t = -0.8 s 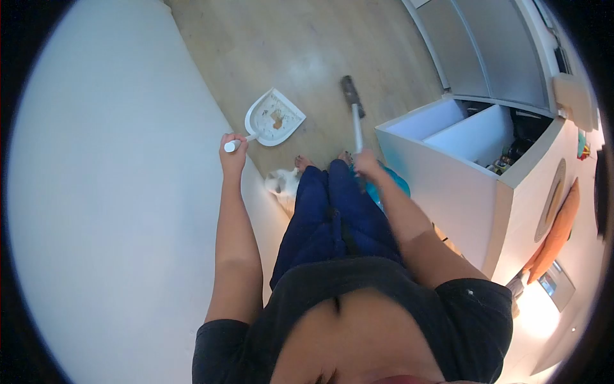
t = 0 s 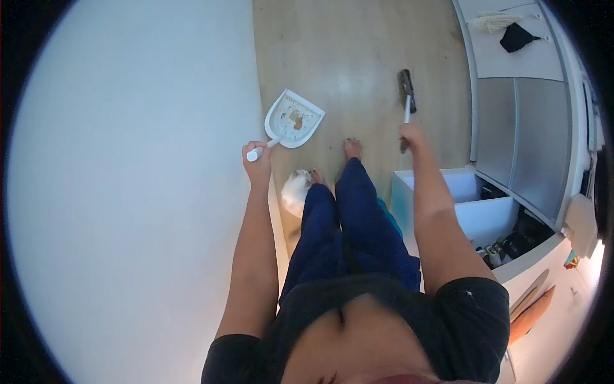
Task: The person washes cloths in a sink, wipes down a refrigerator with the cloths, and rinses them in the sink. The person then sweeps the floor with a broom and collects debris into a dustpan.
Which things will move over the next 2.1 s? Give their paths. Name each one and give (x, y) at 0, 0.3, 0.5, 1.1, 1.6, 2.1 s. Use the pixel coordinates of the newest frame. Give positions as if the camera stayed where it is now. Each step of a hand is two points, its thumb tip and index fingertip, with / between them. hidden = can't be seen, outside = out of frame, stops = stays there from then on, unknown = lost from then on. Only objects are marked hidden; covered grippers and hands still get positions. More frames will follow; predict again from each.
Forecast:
white long-handled dustpan: (293, 121) (299, 106) (299, 98) (290, 77) (288, 52) (271, 88)
broom with white handle and dark head: (408, 105) (336, 99) (343, 95) (340, 61) outside (289, 23)
left hand: (265, 151)/(263, 148) (265, 131)/(262, 129) (264, 131)/(262, 129) (262, 122)/(258, 120) (263, 103)/(259, 101) (258, 131)/(255, 132)
right hand: (397, 128)/(397, 132) (358, 145)/(362, 140) (385, 135)/(382, 128) (377, 98)/(375, 92) (340, 8)/(340, 9) (313, 50)/(313, 50)

